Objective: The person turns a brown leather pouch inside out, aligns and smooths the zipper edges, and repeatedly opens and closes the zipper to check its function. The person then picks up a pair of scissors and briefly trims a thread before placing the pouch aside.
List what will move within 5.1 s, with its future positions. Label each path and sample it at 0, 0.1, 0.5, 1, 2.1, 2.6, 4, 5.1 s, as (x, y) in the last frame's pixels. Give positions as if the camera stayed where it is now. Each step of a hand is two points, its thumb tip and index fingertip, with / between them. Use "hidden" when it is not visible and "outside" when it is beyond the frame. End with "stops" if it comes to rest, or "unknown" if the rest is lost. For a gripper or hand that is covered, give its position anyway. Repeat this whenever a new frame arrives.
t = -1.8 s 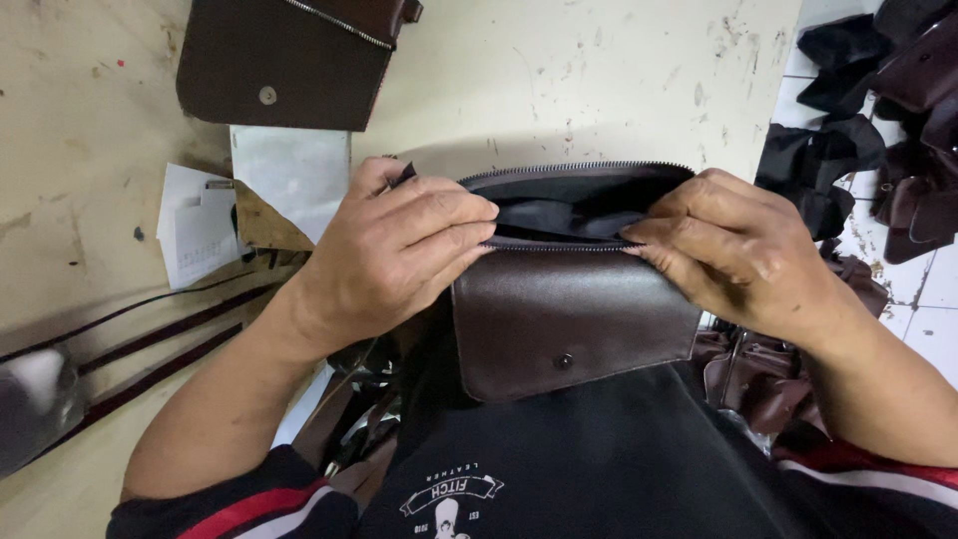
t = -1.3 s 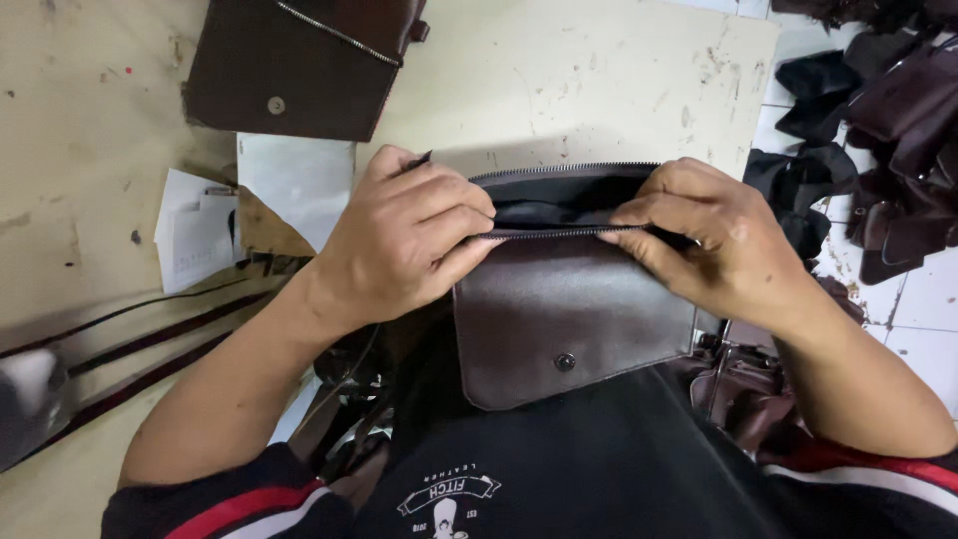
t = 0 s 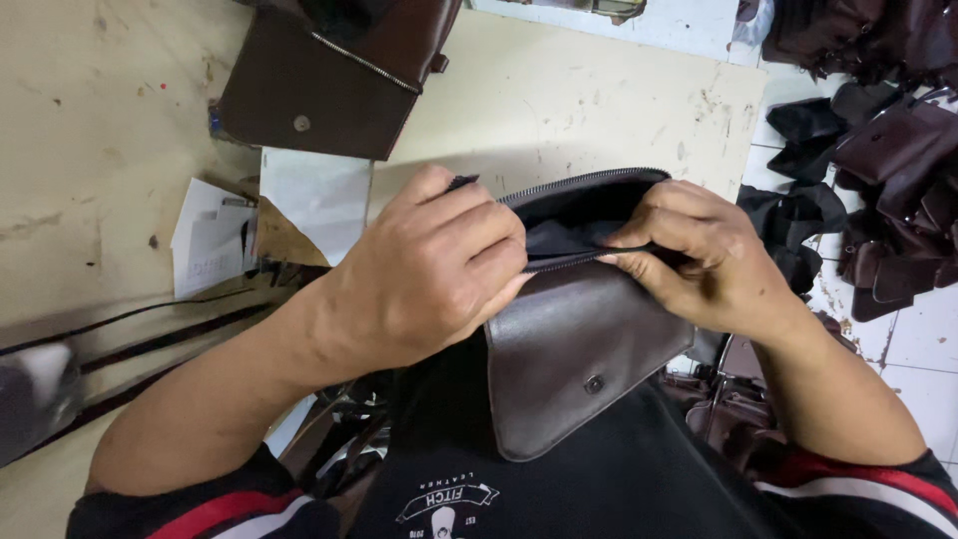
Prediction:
brown leather zipper pouch with flap: (584, 299) (583, 299) (584, 300) (581, 302) (577, 297) (569, 302) (571, 230) (552, 213)
left hand: (526, 242)/(500, 258) (529, 241)/(502, 264) (534, 241)/(502, 279) (532, 255)/(504, 297) (529, 254)/(532, 248) (532, 248)/(514, 264) (495, 180)/(488, 166) (554, 140)/(545, 140)
right hand: (607, 263)/(601, 247) (602, 267)/(596, 246) (599, 270)/(594, 256) (585, 281)/(578, 262) (593, 289)/(561, 265) (589, 292)/(546, 266) (648, 186)/(646, 174) (585, 158)/(575, 132)

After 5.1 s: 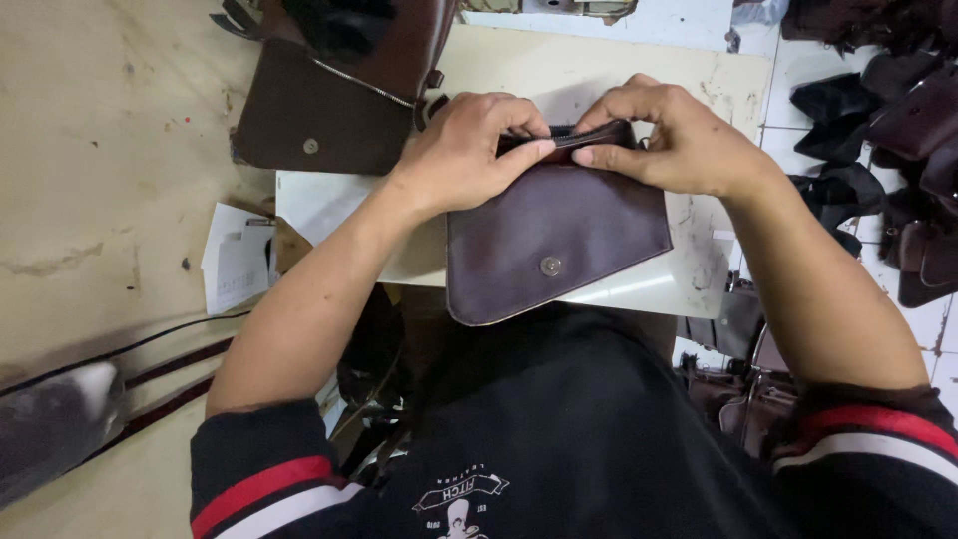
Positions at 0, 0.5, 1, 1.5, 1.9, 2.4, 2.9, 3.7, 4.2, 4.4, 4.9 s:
brown leather zipper pouch with flap: (554, 217) (552, 223) (559, 234) (570, 234) (579, 247) (569, 217) (581, 230) (585, 255) (588, 234) (583, 225) (583, 206)
left hand: (551, 146)/(543, 147) (536, 153)/(516, 157) (518, 162)/(509, 166) (509, 168)/(507, 169) (519, 175)/(503, 174) (484, 171)/(491, 171) (492, 207)/(510, 226) (535, 250)/(529, 247) (564, 245)/(539, 233) (567, 200)/(539, 188) (558, 164)/(539, 140)
right hand: (583, 161)/(572, 137) (600, 163)/(604, 152) (592, 184)/(582, 166) (569, 185)/(552, 180) (548, 189)/(554, 182) (665, 193)/(652, 183) (679, 215)/(669, 212) (645, 265)/(653, 232) (634, 239)/(649, 222) (636, 194)/(649, 181) (615, 182)/(636, 155)

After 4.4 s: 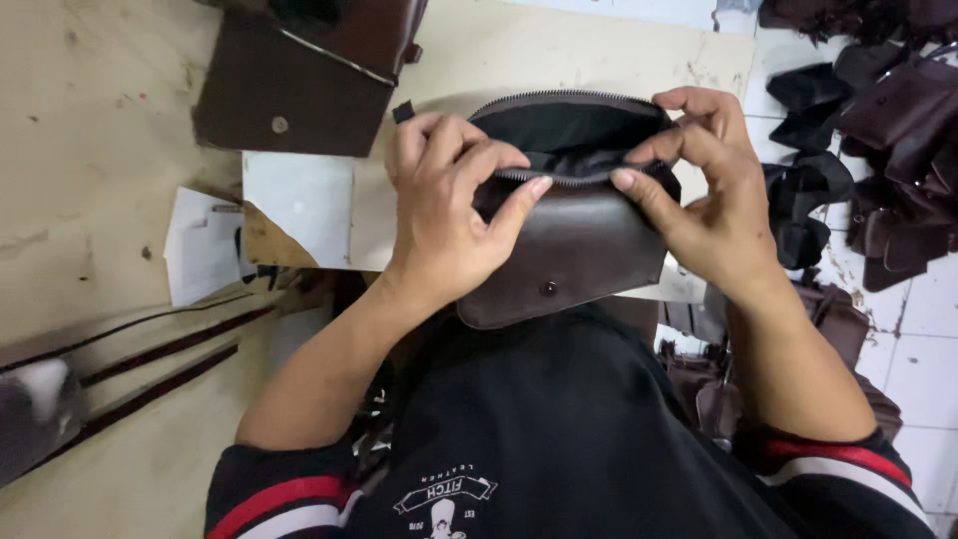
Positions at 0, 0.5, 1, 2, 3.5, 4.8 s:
brown leather zipper pouch with flap: (566, 207) (566, 186) (570, 211) (565, 206) (557, 214) (557, 236)
left hand: (549, 180)/(520, 168) (539, 143)/(519, 117) (555, 166)/(559, 154) (534, 176)/(529, 179) (476, 173)/(476, 172) (562, 206)/(540, 176)
right hand: (620, 174)/(634, 160) (599, 161)/(620, 133) (610, 166)/(614, 156) (617, 173)/(602, 157) (646, 174)/(664, 173) (560, 184)/(562, 172)

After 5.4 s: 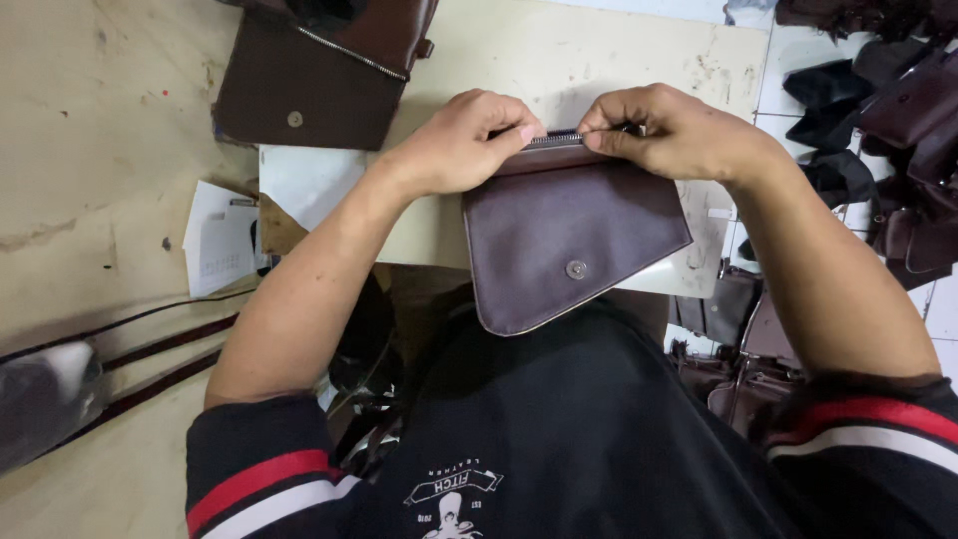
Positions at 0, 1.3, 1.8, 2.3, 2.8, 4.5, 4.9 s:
brown leather zipper pouch with flap: (569, 220) (563, 197) (616, 243) (580, 241) (584, 252) outside outside
left hand: (535, 132)/(536, 149) (479, 148)/(484, 143) (554, 219)/(562, 172) (512, 213)/(500, 227) (506, 240)/(503, 223) (512, 227)/(506, 178) (522, 218)/(523, 192)
right hand: (589, 141)/(583, 152) (631, 155)/(651, 149) (572, 214)/(564, 195) (620, 234)/(652, 235) (688, 245)/(708, 229) outside (779, 200)/(787, 185)

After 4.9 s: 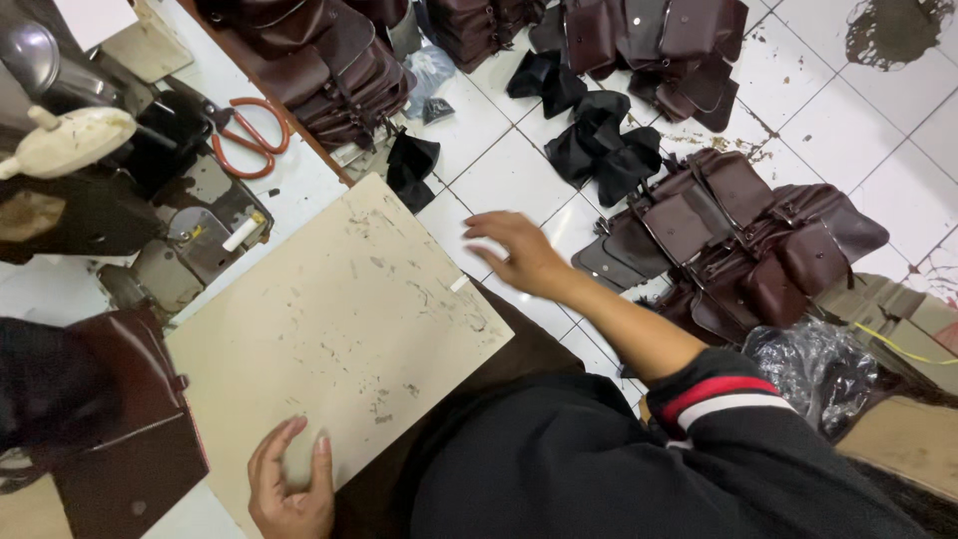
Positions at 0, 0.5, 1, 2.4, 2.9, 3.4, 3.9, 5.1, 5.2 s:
scissors with orange handles: (232, 127) (232, 127) (232, 127) (232, 127) (232, 136) (311, 164) (419, 361) (414, 392) (415, 392)
left hand: (318, 437)/(297, 425) (306, 421)/(300, 413) (173, 484)/(184, 476) (191, 511)/(192, 508) (239, 515)/(241, 510) (200, 485)/(220, 462) (190, 466)/(265, 490) (176, 502)/(288, 505) (186, 504)/(285, 507)
right hand: (470, 253)/(465, 241) (417, 325)/(399, 302) (396, 347)/(381, 326) (363, 344)/(345, 327) (252, 152)/(250, 129) (320, 188)/(297, 149) (459, 368)/(403, 350) (460, 398)/(397, 378) (462, 396)/(399, 380)

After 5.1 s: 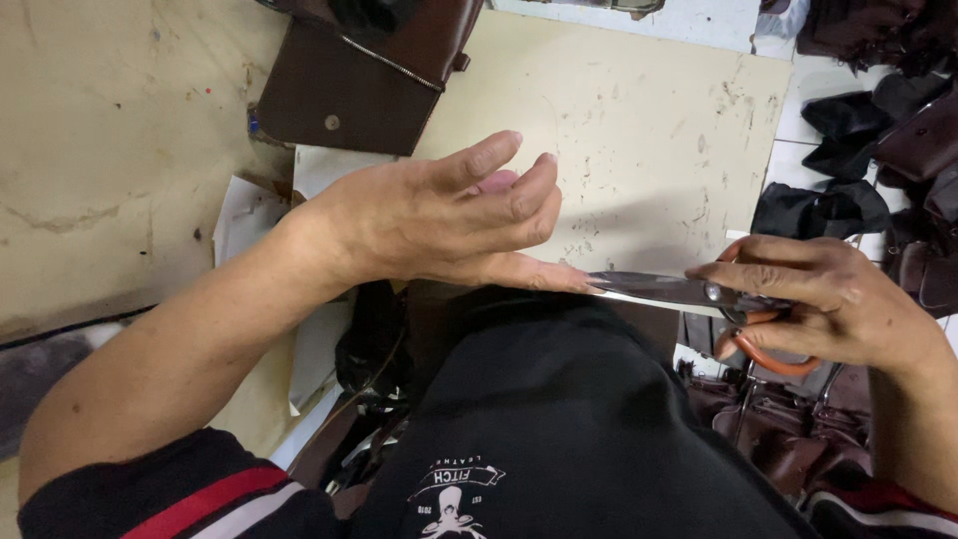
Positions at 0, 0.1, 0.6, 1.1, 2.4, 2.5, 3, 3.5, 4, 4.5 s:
scissors with orange handles: (716, 296) (715, 298) (720, 305) (720, 301) (718, 299) (719, 299) (723, 292) (719, 294) (717, 292) (810, 141)
left hand: (501, 173)/(606, 283) (508, 185)/(606, 283) (509, 185)/(609, 290) (511, 180)/(604, 292) (507, 182)/(601, 293) (507, 183)/(600, 292) (538, 232)/(603, 288) (529, 224)/(596, 285) (528, 218)/(593, 288) (534, 215)/(537, 214)
right hand: (748, 343)/(703, 269) (751, 343)/(704, 272) (751, 340)/(696, 284) (752, 340)/(699, 279) (745, 340)/(697, 280) (745, 341)/(697, 279) (731, 345)/(698, 266) (733, 348)/(703, 272) (734, 343)/(700, 280) (770, 190)/(784, 139)

